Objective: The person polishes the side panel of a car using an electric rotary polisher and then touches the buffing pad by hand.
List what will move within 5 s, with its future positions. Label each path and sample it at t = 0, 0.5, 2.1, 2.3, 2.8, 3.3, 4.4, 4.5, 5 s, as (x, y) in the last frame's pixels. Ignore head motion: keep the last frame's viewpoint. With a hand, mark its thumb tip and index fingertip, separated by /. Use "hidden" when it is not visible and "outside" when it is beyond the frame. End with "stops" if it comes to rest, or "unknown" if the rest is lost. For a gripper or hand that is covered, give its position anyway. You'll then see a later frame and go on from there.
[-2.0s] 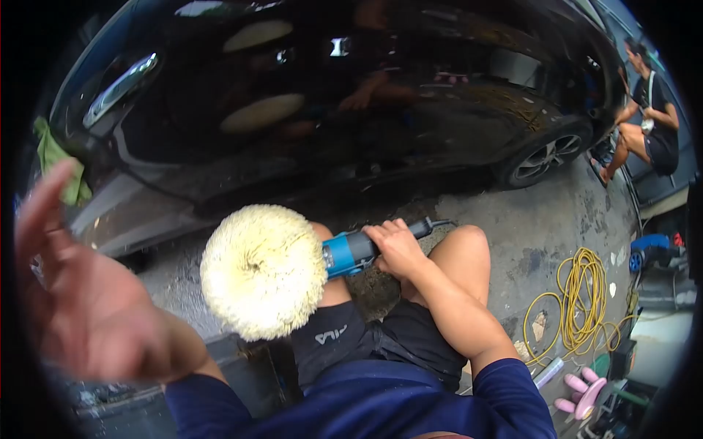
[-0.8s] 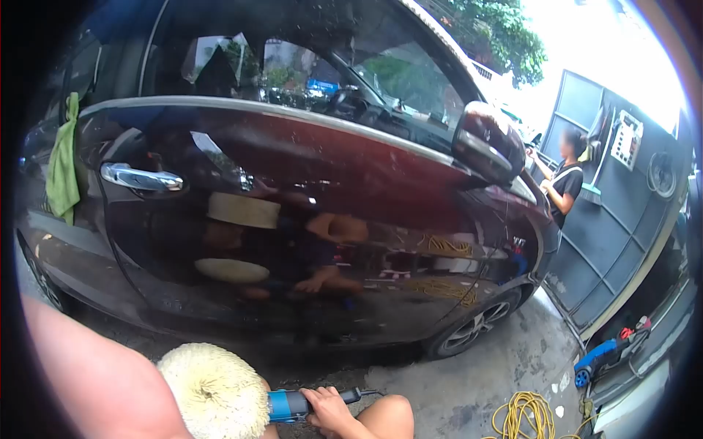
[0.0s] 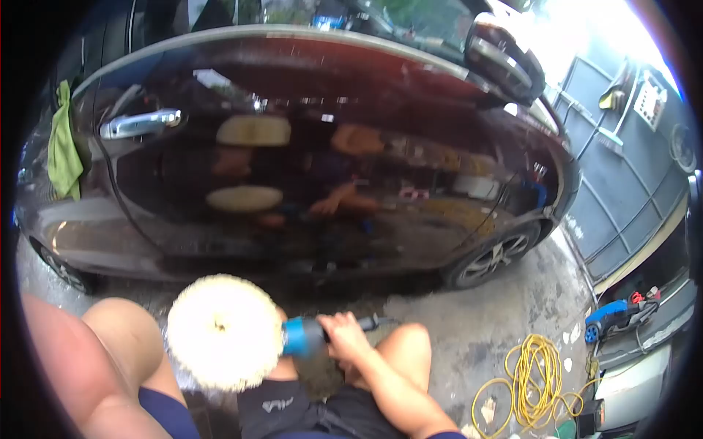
teal rotary polisher with wool pad: (289, 337) (295, 335) (286, 340) (293, 348) (253, 327) (218, 317) (318, 326) (308, 326) (232, 319)
right hand: (328, 346)/(319, 318) (328, 348)/(318, 317) (313, 358)/(312, 331) (313, 366)/(313, 337) (292, 357)/(300, 338) (258, 339)/(262, 322) (360, 343)/(362, 331) (350, 342)/(350, 329) (277, 332)/(275, 318)

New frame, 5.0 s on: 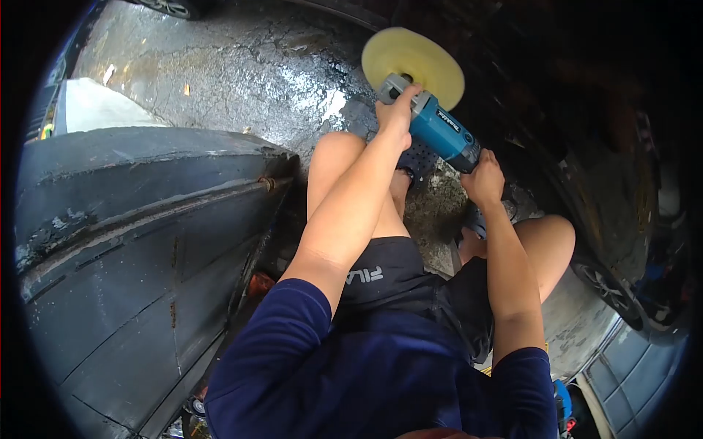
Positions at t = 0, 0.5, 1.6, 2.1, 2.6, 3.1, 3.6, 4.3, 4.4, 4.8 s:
teal rotary polisher with wool pad: (431, 121) (444, 131) (453, 129) (450, 126) (475, 153) (434, 110) (446, 123) (457, 127) stops
left hand: (419, 88)/(404, 95) (433, 100)/(412, 109) (441, 98)/(413, 111) (435, 96)/(403, 110) (466, 122)/(429, 131) (412, 81)/(386, 95) (427, 94)/(402, 107) (448, 94)/(419, 95) (449, 93)/(420, 93) (444, 87)/(415, 88)
right hand: (469, 175)/(479, 159) (475, 181)/(487, 166) (478, 172)/(491, 158) (476, 169)/(488, 154) (493, 196)/(505, 188) (479, 160)/(487, 119) (495, 182)/(501, 138) (480, 192)/(509, 151) (481, 191)/(508, 150) (472, 191)/(503, 145)

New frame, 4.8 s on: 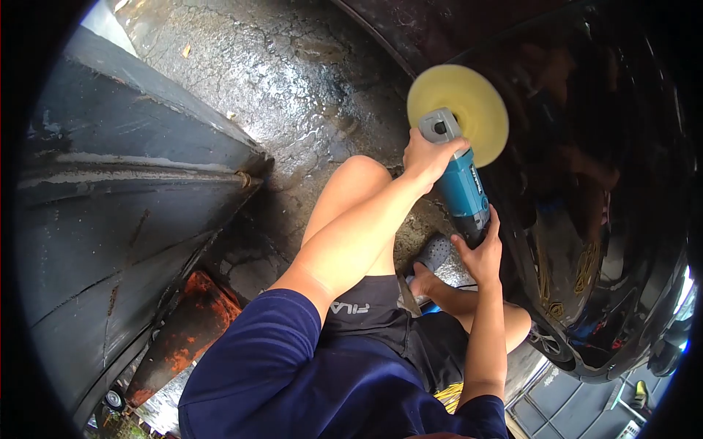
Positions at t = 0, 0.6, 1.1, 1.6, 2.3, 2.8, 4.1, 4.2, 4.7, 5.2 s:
teal rotary polisher with wool pad: (457, 176) (433, 144) (431, 131) (435, 140) (456, 157) (438, 156) (437, 142) (435, 141) (430, 141) (427, 133)
left hand: (462, 144)/(430, 135) (455, 133)/(408, 95) (437, 136)/(408, 119) (453, 148)/(446, 140) (447, 134)/(472, 155) (444, 135)/(448, 153) (463, 156)/(423, 118) (461, 156)/(422, 119) (456, 159)/(421, 122) (456, 151)/(421, 114)
right hand: (455, 236)/(491, 203) (420, 211)/(445, 176) (407, 209)/(428, 172) (425, 224)/(448, 186) (443, 247)/(476, 206) (434, 242)/(450, 199) (400, 194)/(409, 170) (401, 192)/(409, 170) (397, 180)/(404, 164) (396, 167)/(397, 155)

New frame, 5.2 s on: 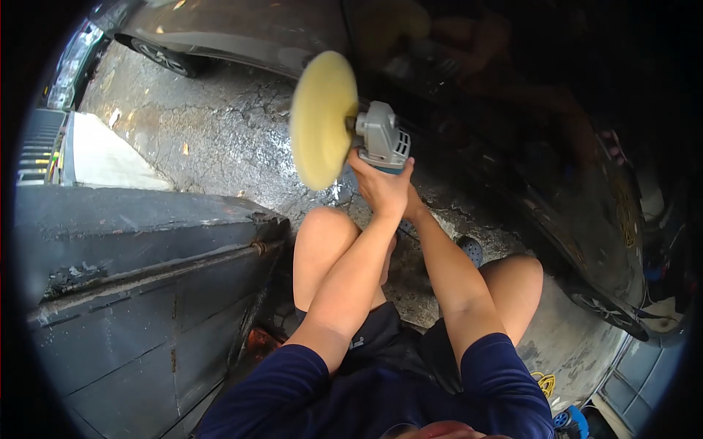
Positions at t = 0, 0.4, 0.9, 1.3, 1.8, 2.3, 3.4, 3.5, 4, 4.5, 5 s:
teal rotary polisher with wool pad: (387, 154) (392, 156) (395, 159) (379, 176) (408, 171) (402, 174) (424, 189) (436, 196) (491, 245) (479, 244) (476, 245)
left hand: (411, 162)/(354, 146) (414, 163)/(362, 146) (414, 162)/(360, 145) (396, 177)/(352, 179) (418, 185)/(375, 169) (416, 186)/(375, 170) (438, 196)/(412, 184) (449, 200)/(420, 190) (494, 227)/(487, 229) (476, 221)/(465, 225) (474, 221)/(467, 225)
right hand: (379, 196)/(380, 182) (381, 189)/(381, 176) (383, 191)/(384, 178) (400, 236)/(409, 213) (389, 224)/(409, 194) (390, 213)/(394, 198) (429, 245)/(445, 219) (440, 253)/(456, 223) (497, 294)/(515, 258) (496, 289)/(514, 251) (500, 294)/(514, 252)

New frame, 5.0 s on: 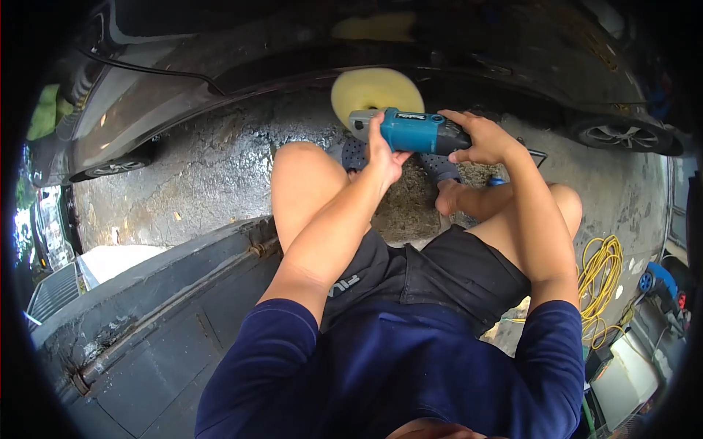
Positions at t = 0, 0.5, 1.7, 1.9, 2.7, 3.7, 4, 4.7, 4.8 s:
teal rotary polisher with wool pad: (400, 131) (484, 135) (402, 128) (427, 125) (451, 122) (328, 120) (377, 116) (446, 127) (434, 125)
left hand: (377, 111)/(391, 121) (465, 109)/(484, 125) (380, 110)/(389, 118) (408, 107)/(412, 115) (442, 99)/(415, 118) (301, 104)/(315, 113) (354, 99)/(352, 115) (427, 104)/(423, 117) (415, 104)/(412, 115)
right hand: (457, 162)/(441, 112) (538, 187)/(538, 133) (468, 157)/(457, 109) (483, 164)/(478, 111) (496, 155)/(487, 113) (396, 131)/(378, 96) (439, 138)/(423, 100) (487, 164)/(483, 123) (478, 162)/(472, 121)

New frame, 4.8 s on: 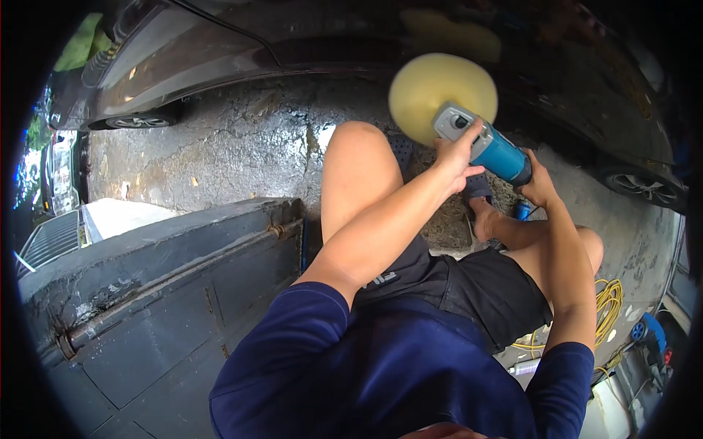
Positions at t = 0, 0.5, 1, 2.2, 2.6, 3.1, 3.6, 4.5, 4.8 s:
teal rotary polisher with wool pad: (487, 144) (408, 124) (358, 117) (505, 150) (470, 137) (353, 116) (333, 118) (482, 143) (492, 148)
left hand: (478, 121)/(468, 129) (390, 103)/(390, 115) (335, 98)/(324, 117) (507, 139)/(478, 137) (463, 120)/(438, 124) (328, 99)/(319, 114) (313, 100)/(309, 114) (470, 120)/(473, 129) (480, 124)/(487, 135)
right hand: (518, 187)/(520, 147) (460, 155)/(450, 116) (414, 144)/(403, 106) (516, 198)/(529, 158) (496, 183)/(503, 140) (401, 155)/(399, 113) (390, 142)/(385, 106) (536, 176)/(532, 143) (543, 186)/(541, 152)

